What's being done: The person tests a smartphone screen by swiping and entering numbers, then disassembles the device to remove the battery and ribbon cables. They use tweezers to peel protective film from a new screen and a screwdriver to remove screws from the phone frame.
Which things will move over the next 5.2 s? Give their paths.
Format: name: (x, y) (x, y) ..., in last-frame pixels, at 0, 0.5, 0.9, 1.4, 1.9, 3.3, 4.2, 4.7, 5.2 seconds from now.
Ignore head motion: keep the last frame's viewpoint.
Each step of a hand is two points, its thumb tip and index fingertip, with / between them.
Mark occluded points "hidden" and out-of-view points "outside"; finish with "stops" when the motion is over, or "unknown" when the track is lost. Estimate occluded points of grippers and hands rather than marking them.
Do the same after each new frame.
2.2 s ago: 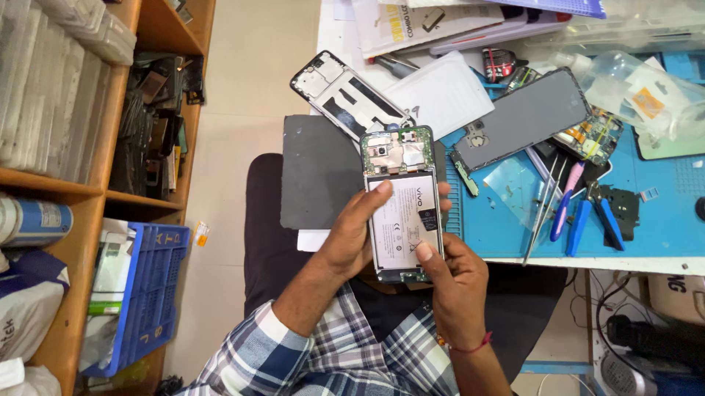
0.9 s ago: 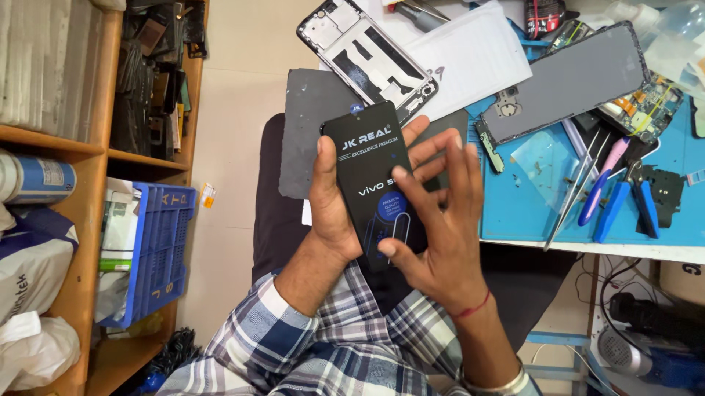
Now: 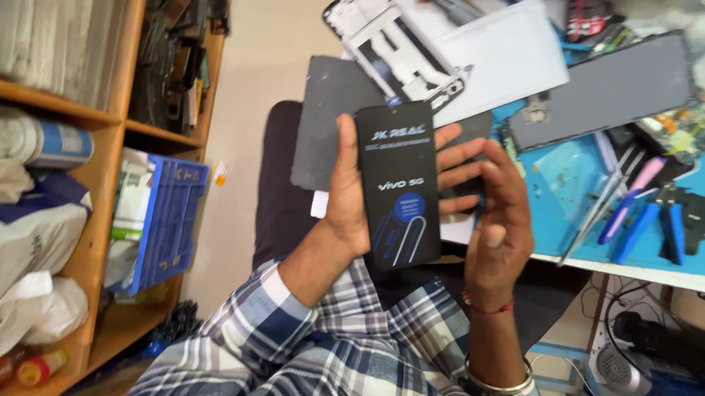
black Vivo smartphone with open back and filmed screen: (398, 184) (443, 168) (432, 171) (431, 168) (432, 166) (437, 174) stops
left hand: (337, 120)/(458, 127) (381, 87)/(510, 111) (367, 102)/(495, 107) (367, 100)/(495, 105) (368, 101)/(497, 104) (378, 104)/(504, 115) stops
right hand: (498, 233)/(488, 164) (550, 237)/(550, 161) (455, 229)/(540, 150) (461, 244)/(529, 149) (464, 247)/(530, 152) (491, 216)/(541, 149) (480, 220)/(542, 150) stops

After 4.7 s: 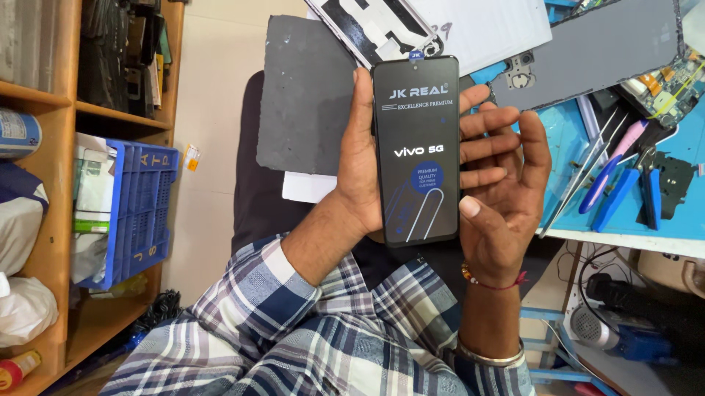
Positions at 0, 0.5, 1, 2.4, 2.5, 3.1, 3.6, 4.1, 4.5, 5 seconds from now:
left hand: (353, 77)/(487, 86) (351, 82)/(485, 89) (350, 80)/(486, 89) (350, 79)/(481, 91) (350, 78)/(478, 92) (349, 79)/(480, 91) (351, 79)/(479, 91) (350, 78)/(480, 91) (353, 79)/(482, 91) (353, 61)/(497, 82)
right hand: (463, 200)/(525, 123) (464, 201)/(525, 124) (465, 200)/(524, 123) (463, 198)/(524, 122) (464, 198)/(524, 122) (462, 199)/(522, 122) (462, 197)/(521, 123) (463, 197)/(522, 121) (465, 197)/(523, 121) (475, 196)/(533, 109)

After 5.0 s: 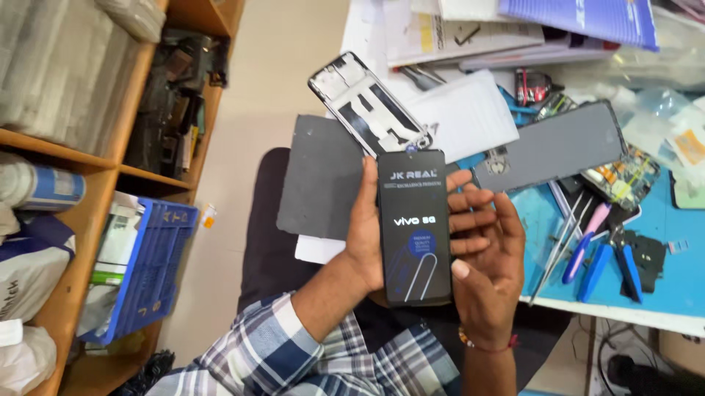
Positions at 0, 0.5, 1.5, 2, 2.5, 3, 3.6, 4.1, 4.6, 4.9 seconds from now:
black Vivo smartphone with open back and filmed screen: (415, 229) (412, 235) (390, 233) (409, 230) (417, 237) (415, 226) (411, 233) (409, 228) stops
left hand: (359, 155)/(470, 172) (356, 166)/(470, 181) (330, 173)/(441, 177) (358, 175)/(463, 182) (364, 172)/(471, 185) (361, 166)/(468, 178) (358, 165)/(467, 182) (356, 161)/(461, 181) stops
right hand: (456, 262)/(500, 193) (455, 272)/(499, 206) (691, 323)/outside outside unknown

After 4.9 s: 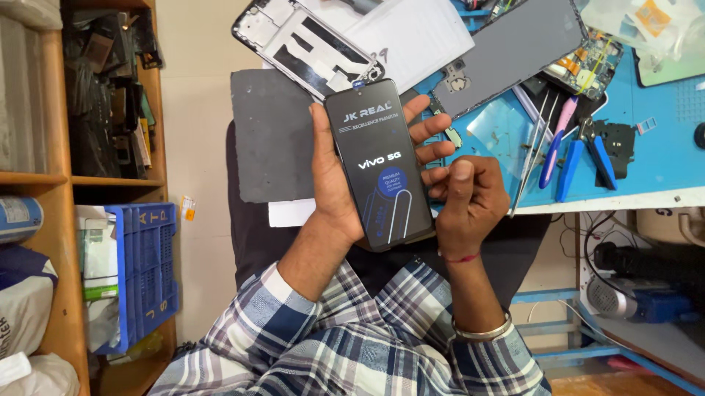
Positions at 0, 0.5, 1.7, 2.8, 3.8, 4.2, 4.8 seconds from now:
right hand: (464, 164)/(452, 172) (457, 164)/(446, 168) (453, 166)/(444, 167) (421, 246)/(405, 198) (427, 267)/(412, 224) (427, 269)/(413, 228) (372, 248)/(402, 187)

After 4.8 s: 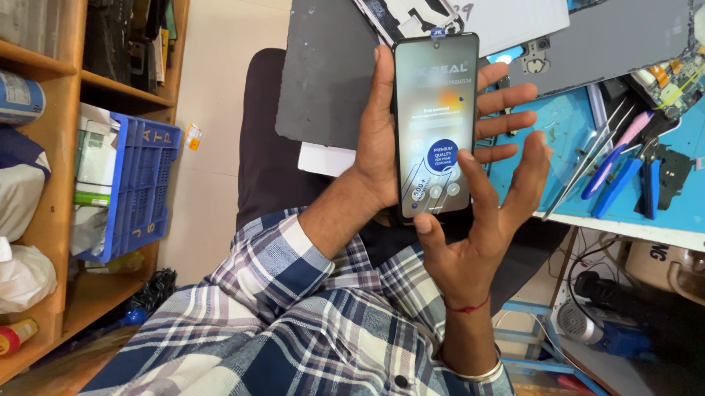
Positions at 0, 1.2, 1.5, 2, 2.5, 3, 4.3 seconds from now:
right hand: (416, 216)/(461, 160) (422, 219)/(464, 162) (430, 238)/(451, 198) (436, 243)/(452, 207) (422, 240)/(444, 207) (425, 237)/(449, 195) (406, 207)/(437, 165)

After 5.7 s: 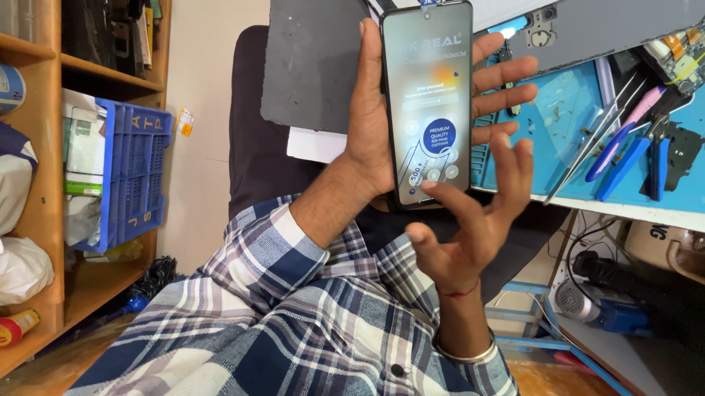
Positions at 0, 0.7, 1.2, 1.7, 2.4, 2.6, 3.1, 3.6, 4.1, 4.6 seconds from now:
right hand: (409, 224)/(432, 182) (434, 219)/(457, 177) (468, 226)/(466, 183) (429, 231)/(443, 166) (425, 188)/(460, 132) (408, 216)/(434, 153) (430, 196)/(457, 149) (406, 209)/(432, 168) (403, 231)/(423, 183) (452, 217)/(462, 168)

